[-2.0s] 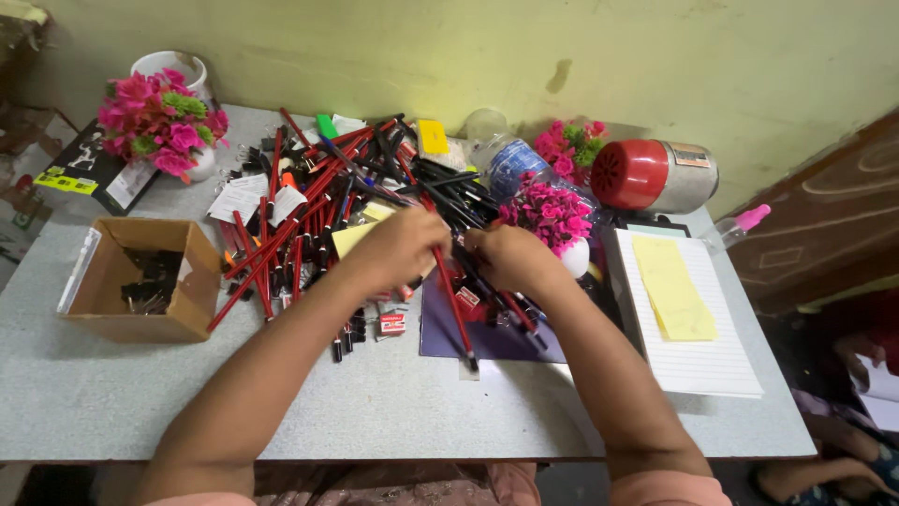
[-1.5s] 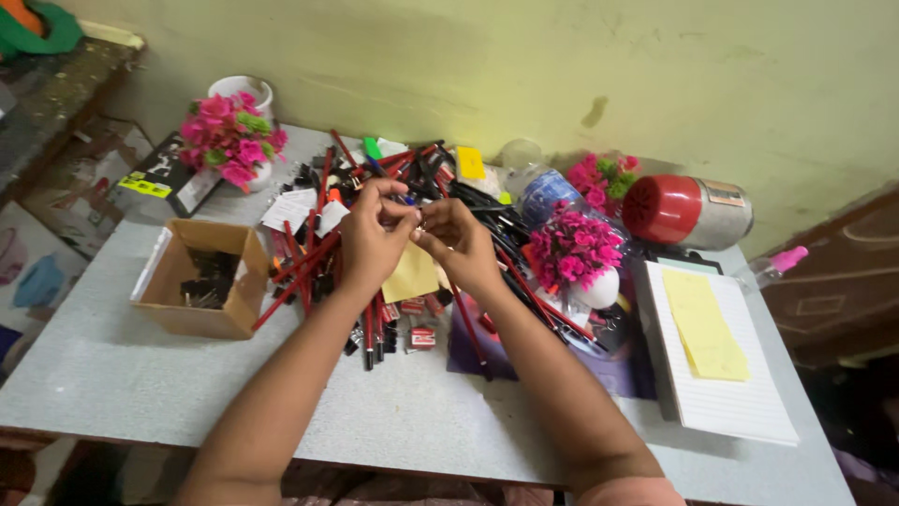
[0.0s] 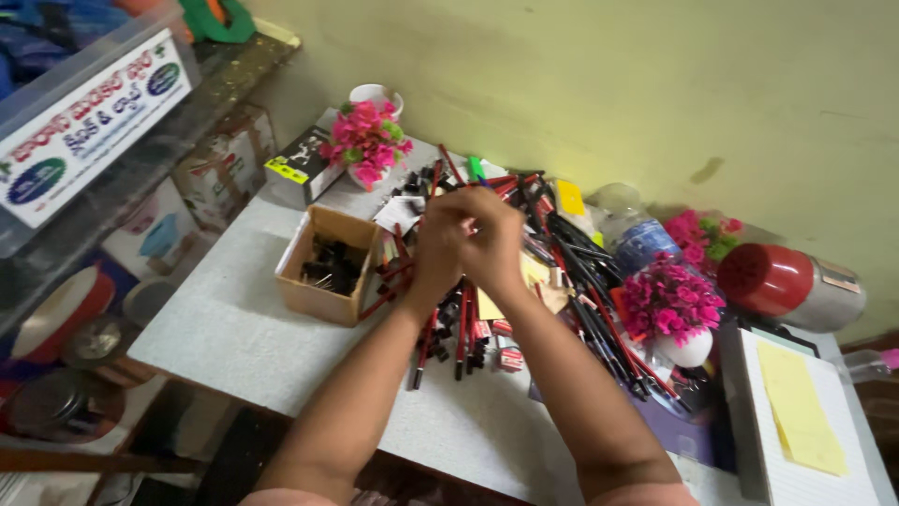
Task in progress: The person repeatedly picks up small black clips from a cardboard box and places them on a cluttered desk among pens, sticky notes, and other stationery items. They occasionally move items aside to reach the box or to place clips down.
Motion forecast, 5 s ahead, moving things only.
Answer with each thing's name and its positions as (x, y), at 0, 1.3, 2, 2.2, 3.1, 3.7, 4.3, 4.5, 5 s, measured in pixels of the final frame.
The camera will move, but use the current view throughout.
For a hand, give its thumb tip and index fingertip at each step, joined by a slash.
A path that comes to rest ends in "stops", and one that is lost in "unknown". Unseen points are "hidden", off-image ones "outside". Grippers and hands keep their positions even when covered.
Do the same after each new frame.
black binder clip: hidden hidden (535, 251) (540, 240) (534, 228) (530, 220) (517, 234) (517, 230) (510, 225)
left hand: (475, 223)/(476, 214) (582, 324)/(585, 325) (527, 245)/(521, 242) (511, 236)/(507, 231) (507, 224)/(499, 219) (523, 235)/(517, 228) (505, 225)/(506, 220) (527, 245)/(514, 221) (506, 225)/(505, 226)
right hand: (449, 221)/(439, 203) (621, 258)/(614, 250) (540, 261)/(554, 224) (575, 278)/(568, 244) (590, 408)/(581, 402) (539, 232)/(546, 211) (522, 244)/(517, 221) (526, 240)/(527, 214) (518, 242)/(518, 223)

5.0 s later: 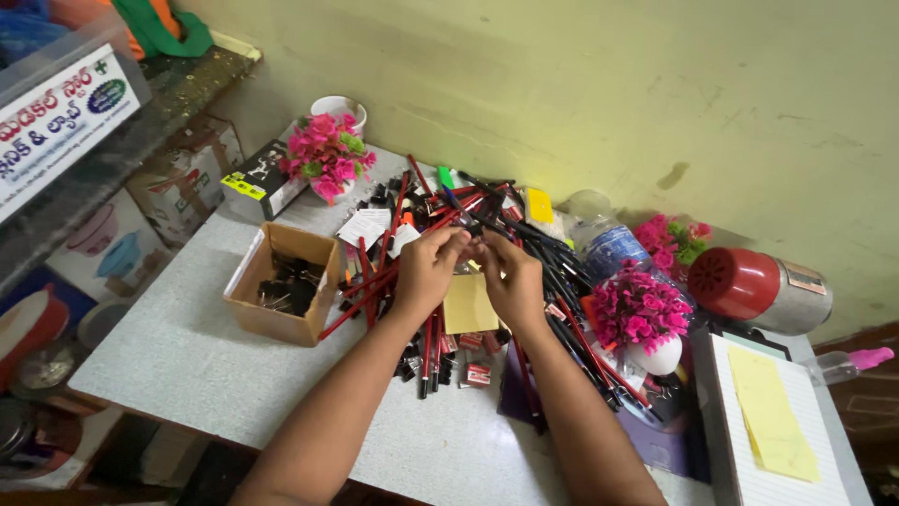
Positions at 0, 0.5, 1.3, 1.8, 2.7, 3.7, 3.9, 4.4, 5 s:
black binder clip: (473, 233) (361, 251) hidden hidden hidden hidden hidden hidden hidden
left hand: (469, 234)/(469, 234) (402, 221)/(434, 212) (390, 187)/(420, 200) (443, 226)/(448, 226) (446, 225)/(451, 228) (449, 232)/(454, 233) (485, 265)/(483, 250) (484, 281)/(495, 267) (494, 276)/(506, 231)
right hand: (483, 250)/(482, 231) (363, 241)/(365, 230) (394, 391)/(380, 367) (460, 310)/(448, 291) (452, 359)/(421, 329) (470, 304)/(467, 297) (505, 268)/(512, 264) (512, 261)/(514, 254) (495, 277)/(497, 259)

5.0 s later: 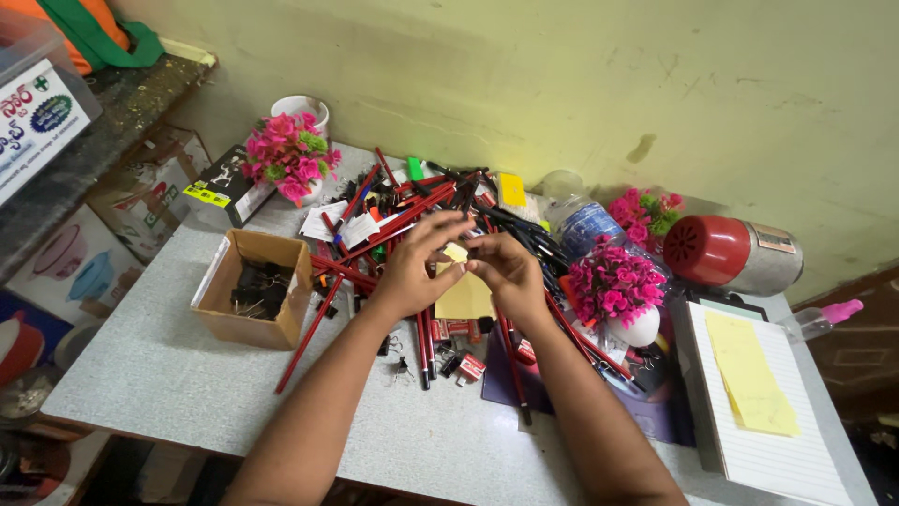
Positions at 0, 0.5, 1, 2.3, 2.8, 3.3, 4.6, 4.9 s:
square yellow sticky note pad: (464, 295) (464, 295) (464, 295) (464, 295) (490, 278) (465, 284) stops
black binder clip: (462, 253) (471, 253) (439, 220) hidden hidden hidden hidden hidden
left hand: (467, 263)/(473, 217) (463, 258)/(458, 213) (440, 232)/(410, 188) (481, 307)/(493, 262) (476, 273)/(480, 261) (462, 261)/(466, 251) (452, 254)/(452, 242) (448, 245)/(451, 233)
right hand: (470, 264)/(470, 245) (475, 256)/(487, 246) (451, 225)/(458, 215) (571, 304)/(557, 295) (504, 321)/(498, 306) (469, 382)/(450, 360) (471, 261)/(462, 259) (456, 266)/(466, 245)

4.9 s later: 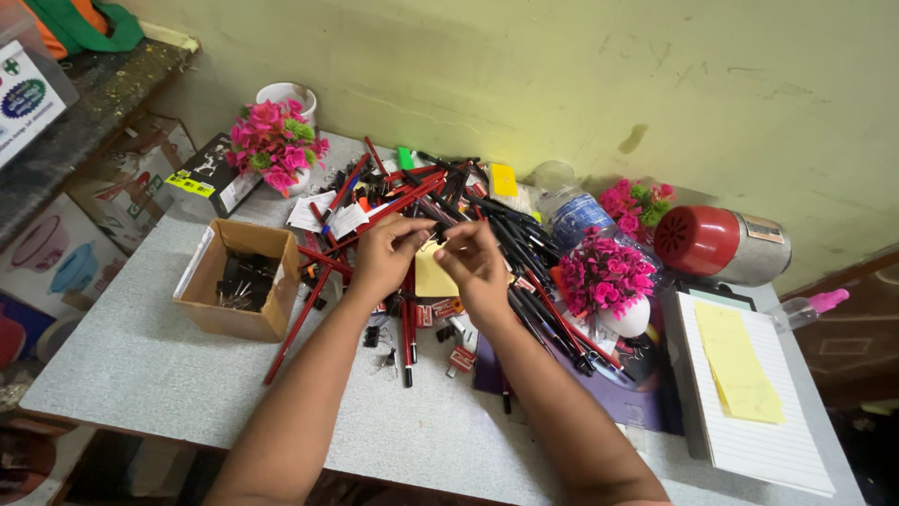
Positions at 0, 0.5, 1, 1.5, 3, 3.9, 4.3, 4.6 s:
black binder clip: (438, 236) (452, 235) (448, 234) (327, 233) hidden hidden hidden hidden
left hand: (428, 234)/(431, 222) (445, 247)/(445, 229) (441, 241)/(434, 230) (417, 228)/(424, 214) (446, 253)/(440, 229) (439, 244)/(439, 224) (446, 254)/(441, 207) (443, 252)/(438, 214)
right hand: (436, 256)/(446, 235) (453, 249)/(455, 218) (452, 247)/(456, 226) (331, 245)/(323, 205) (458, 237)/(460, 230) (464, 227)/(466, 218) (443, 248)/(440, 231) (454, 240)/(462, 224)

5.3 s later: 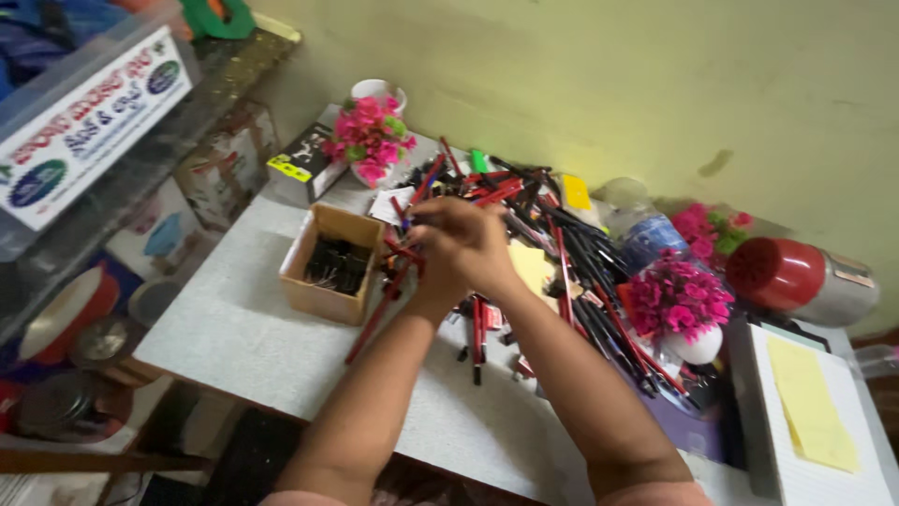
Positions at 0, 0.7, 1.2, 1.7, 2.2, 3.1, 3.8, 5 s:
square yellow sticky note pad: (527, 268) (527, 268) (528, 261) (522, 290) stops
black binder clip: hidden hidden hidden hidden hidden (566, 258) (551, 251) (546, 252)
left hand: (500, 227)/(499, 199) (494, 239)/(499, 226) (518, 273)/(535, 244) (556, 263)/(567, 238) (560, 274)/(564, 252) (567, 264)/(566, 247) (543, 252)/(550, 245) (546, 263)/(540, 241)
right hand: (418, 235)/(418, 213) (575, 226)/(570, 217) (557, 276)/(557, 243) (612, 266)/(596, 229) (607, 274)/(606, 269) (574, 263)/(569, 255) (565, 264)/(563, 237) (553, 260)/(558, 250)

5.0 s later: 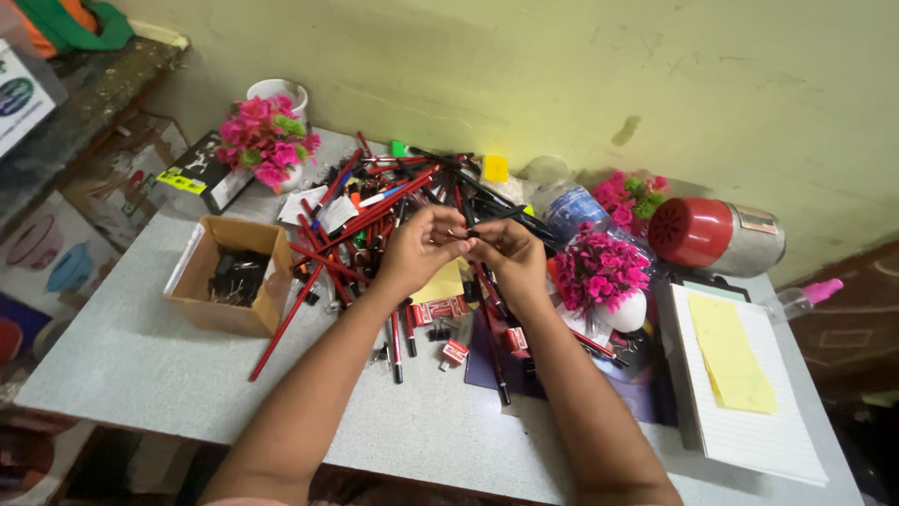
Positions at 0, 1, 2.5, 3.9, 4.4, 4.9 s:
open cardboard box: (230, 275) (248, 279) (184, 282) stops
left hand: (465, 246)/(457, 224) (282, 285)/(251, 234) (423, 232)/(420, 209) (463, 244)/(464, 225) (449, 233)/(430, 222) (456, 236)/(441, 224)
right hand: (474, 242)/(478, 231) (456, 255)/(453, 237) (432, 266)/(435, 243) (476, 239)/(476, 231) (468, 246)/(465, 227) (464, 244)/(461, 230)

